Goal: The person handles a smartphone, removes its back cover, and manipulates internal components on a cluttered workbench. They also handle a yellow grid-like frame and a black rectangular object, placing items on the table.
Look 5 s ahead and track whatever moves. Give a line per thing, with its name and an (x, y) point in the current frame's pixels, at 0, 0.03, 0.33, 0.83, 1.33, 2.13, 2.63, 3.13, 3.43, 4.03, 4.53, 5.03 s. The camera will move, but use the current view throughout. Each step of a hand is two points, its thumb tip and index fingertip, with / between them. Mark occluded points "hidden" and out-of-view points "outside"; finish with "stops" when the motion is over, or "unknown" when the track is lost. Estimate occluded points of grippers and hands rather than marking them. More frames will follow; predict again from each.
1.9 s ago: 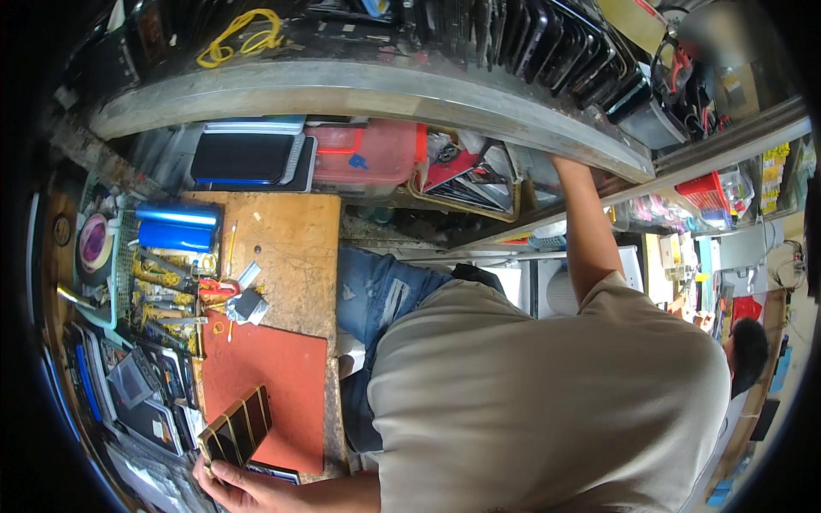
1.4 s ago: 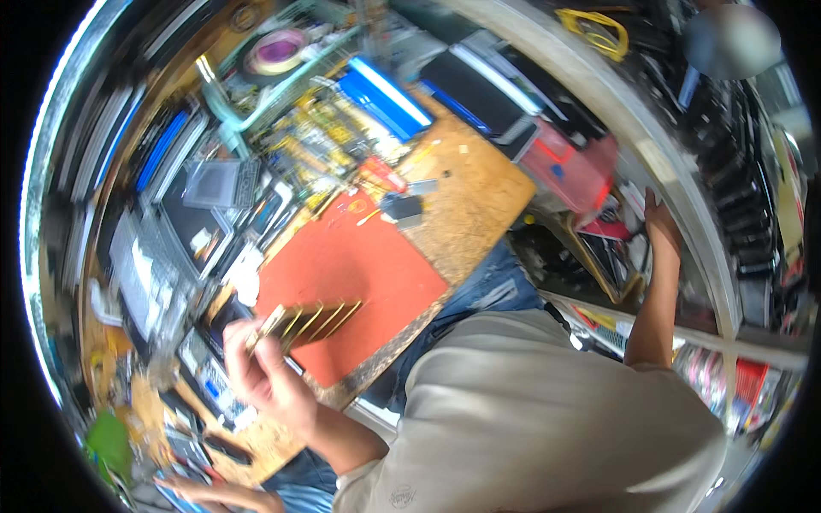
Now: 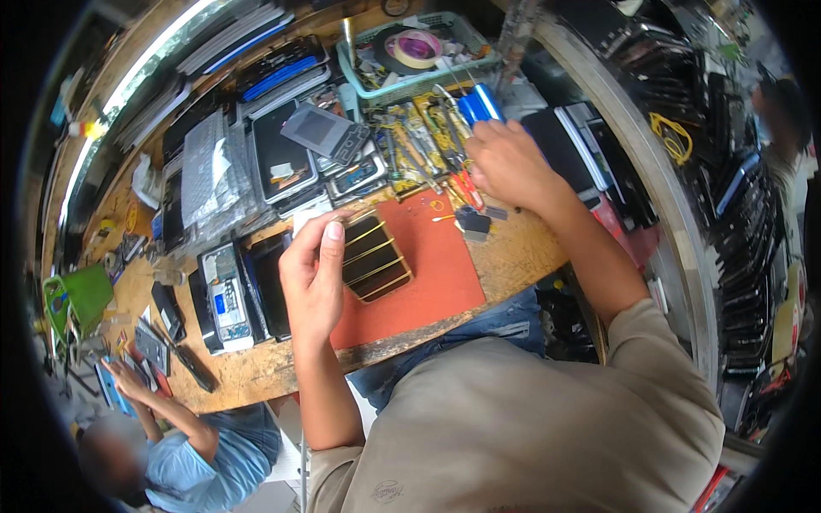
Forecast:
gold smartphone wrapped in yellow bands: (372, 259) (370, 258) (372, 264) (349, 279) (333, 278) (376, 270) (371, 249) (360, 259) (367, 266) (333, 272) (349, 278) (354, 259)
yellow rubber band: hidden hidden (363, 228) (362, 262) (335, 276) hidden hidden hidden hidden hidden hidden hidden
yellow rubber band: hidden hidden hidden hidden hidden hidden (399, 128) (345, 222) (347, 225) (333, 270) hidden hidden
small folded paper piece: hidden hidden hidden hidden hidden hidden (330, 225) (328, 227) (338, 247) (280, 265) (316, 248) (331, 21)
left hand: (333, 227)/(346, 221) (327, 223)/(348, 218) (367, 234)/(352, 216) (313, 261)/(305, 258) (281, 266)/(283, 258) (360, 257)/(352, 230) (346, 227)/(331, 225) (348, 226)/(332, 220) (355, 249)/(343, 243) (292, 264)/(283, 252) (332, 256)/(314, 231) (322, 246)/(314, 230)
right hand: (477, 164)/(479, 161) (474, 164)/(478, 159) (377, 220)/(383, 216) (391, 248)/(396, 252) (434, 214)/(436, 212) (402, 124)/(403, 124) (411, 128)/(412, 125) (355, 216)/(363, 209) (352, 204)/(360, 206) (397, 246)/(402, 250) (335, 247)/(335, 238) (342, 28)/(350, 24)

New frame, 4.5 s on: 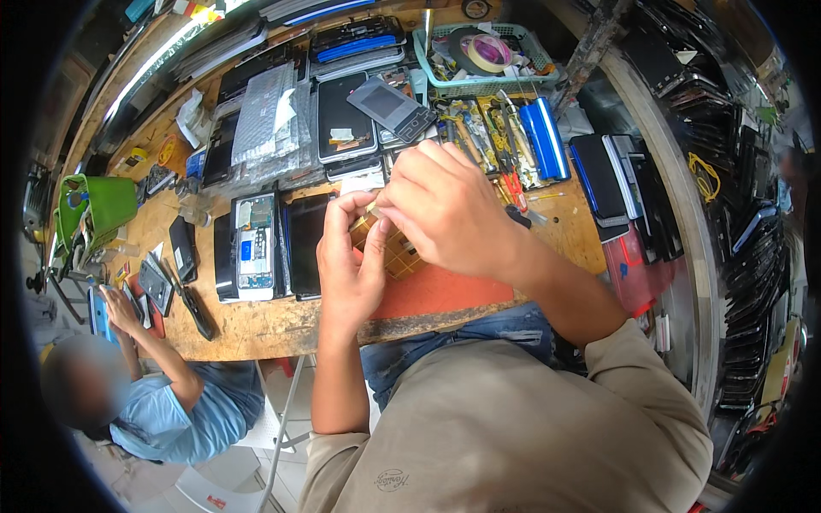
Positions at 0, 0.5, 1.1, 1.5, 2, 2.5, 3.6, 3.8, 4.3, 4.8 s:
gold smartphone wrapped in yellow bands: (393, 248) (400, 231) (395, 252) (390, 251) (401, 240) (403, 251) (395, 243) (397, 242) (393, 241) (404, 254)
yellow rubber band: hidden hidden hidden hidden hidden hidden (447, 165) (450, 176) (426, 209) (393, 205)
small folded paper piece: (375, 208) (467, 4) hidden hidden hidden hidden hidden hidden hidden hidden
left hand: (381, 223)/(369, 195) (372, 211)/(366, 195) (308, 206)/(338, 209) (286, 207)/(340, 173) (378, 206)/(374, 198) (381, 226)/(377, 226) (369, 208)/(371, 192) (371, 207)/(373, 193) (365, 202)/(368, 193) (395, 229)/(378, 222)
right hand: (392, 212)/(396, 202) (477, 12)/(480, 12) (423, 204)/(424, 186) (423, 285)/(415, 279) (496, 166)/(497, 163) (494, 153)/(486, 149) (459, 164)/(462, 161) (459, 176)/(461, 177) (436, 206)/(436, 200) (400, 192)/(403, 199)

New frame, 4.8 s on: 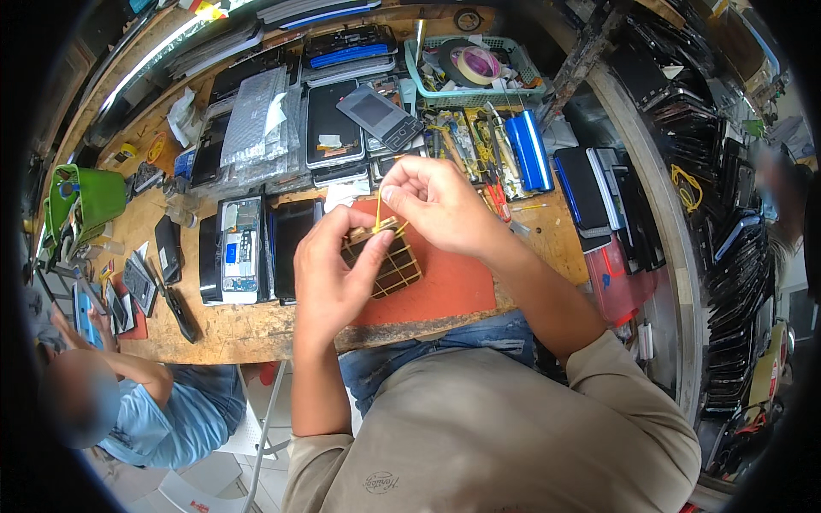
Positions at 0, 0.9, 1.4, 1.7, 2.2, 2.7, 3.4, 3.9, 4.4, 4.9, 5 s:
gold smartphone wrapped in yellow bands: (389, 260) (366, 261) (371, 273) (370, 273) (366, 269) (358, 274) (411, 260) (410, 248) (402, 242) (410, 249) (395, 252)
yellow rubber band: (378, 212) (369, 259) hidden hidden hidden hidden hidden hidden hidden hidden hidden
yellow rubber band: hidden hidden hidden hidden hidden hidden (441, 125) (472, 62) (464, 115) (401, 204) (399, 227)
left hand: (380, 236)/(364, 228) (330, 242)/(341, 231) (355, 262)/(348, 252) (356, 264)/(349, 256) (357, 261)/(336, 224) (347, 274)/(333, 223) (404, 246)/(389, 241) (396, 222)/(392, 218) (382, 205)/(381, 198) (400, 223)/(393, 211) (378, 226)/(373, 216)
right hand: (386, 199)/(388, 207) (409, 283)/(401, 263) (415, 289)/(409, 273) (415, 290)/(408, 274) (414, 288)/(408, 272) (395, 269)/(379, 247) (448, 90)/(448, 92) (477, 74)/(478, 78) (469, 109)/(469, 117) (407, 190)/(410, 192) (409, 211)/(413, 216)

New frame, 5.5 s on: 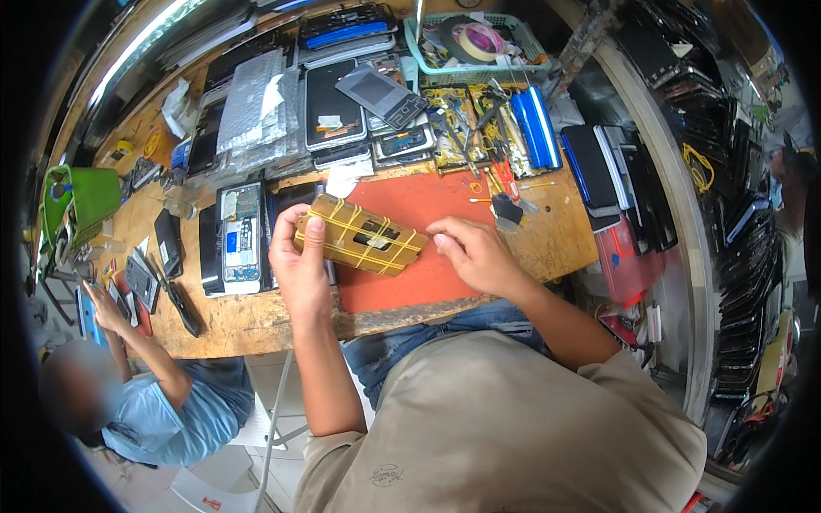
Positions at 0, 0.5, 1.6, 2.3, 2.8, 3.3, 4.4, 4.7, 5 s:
gold smartphone wrapped in yellow bands: (364, 237) (362, 266) (242, 100) stops
black display panel with silver back: (380, 96) (380, 96) (379, 94) (380, 252) (395, 255) (433, 265) (483, 198) (540, 199) (515, 205)
smartphone with exposed battery: hidden hidden (383, 89) (383, 89) (383, 89) (383, 89) (335, 49) (354, 189) (386, 254)
left hand: (315, 216)/(313, 210) (286, 229)/(283, 197) (299, 309)/(310, 311) (381, 260)/(370, 238) (395, 261)/(396, 252) (429, 260)/(423, 222) (319, 51)/(300, 26) (319, 165)/(337, 158) (353, 246)/(356, 228)
right hand: (439, 237)/(432, 230) (405, 266)/(371, 256) (394, 129)/(414, 85) (420, 289)/(418, 235) (458, 256)/(453, 256) (465, 277)/(436, 278) (510, 222)/(491, 209) (558, 214)/(516, 219) (522, 209)/(485, 229)

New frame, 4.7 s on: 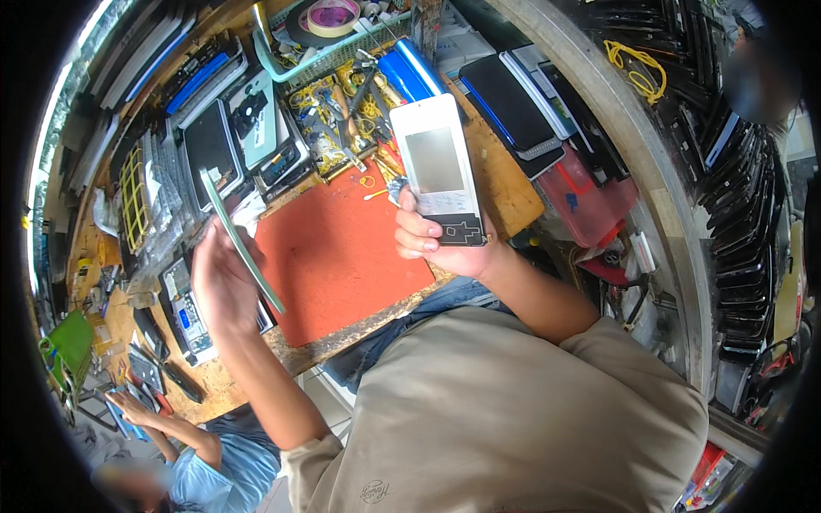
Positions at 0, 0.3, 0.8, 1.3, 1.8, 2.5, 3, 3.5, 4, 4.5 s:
black display panel with silver back: (439, 172) (411, 189) (386, 206) (372, 211) (384, 195) (376, 187) (374, 184) (366, 182) (339, 200) (322, 258)
smartphone with exposed battery: (242, 241) (302, 286) (281, 306) (296, 287) (324, 291) stops
left hand: (209, 230)/(225, 213) (276, 286)/(275, 264) (238, 296)/(277, 246) (242, 281)/(283, 229) (296, 307)/(263, 286) (356, 307)/(364, 285) (350, 300)/(356, 285) (359, 281)/(363, 272) (378, 308)/(373, 277) (369, 313)/(366, 294)
right hand: (465, 183)/(413, 207) (419, 192)/(382, 231) (405, 212)/(368, 234) (395, 210)/(386, 214) (408, 194)/(401, 192) (399, 214)/(394, 185) (404, 212)/(395, 194) (409, 206)/(401, 179) (389, 219)/(373, 198) (357, 254)/(341, 238)

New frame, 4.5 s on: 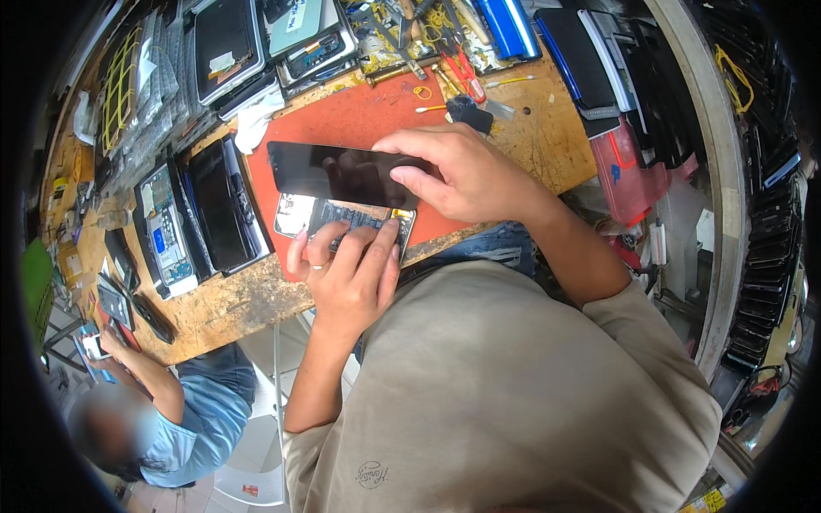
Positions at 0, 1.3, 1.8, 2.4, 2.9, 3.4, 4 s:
left hand: (390, 249)/(391, 226) (395, 251)/(399, 220) (386, 251)/(398, 217) (380, 248)/(391, 225) (304, 244)/(304, 220) (295, 247)/(306, 226) (311, 255)/(312, 249)
right hand: (396, 175)/(378, 152) (397, 179)/(380, 158) (408, 156)/(399, 127) (430, 239)/(413, 220) (431, 236)/(418, 223) (433, 234)/(421, 224) (427, 241)/(416, 224)

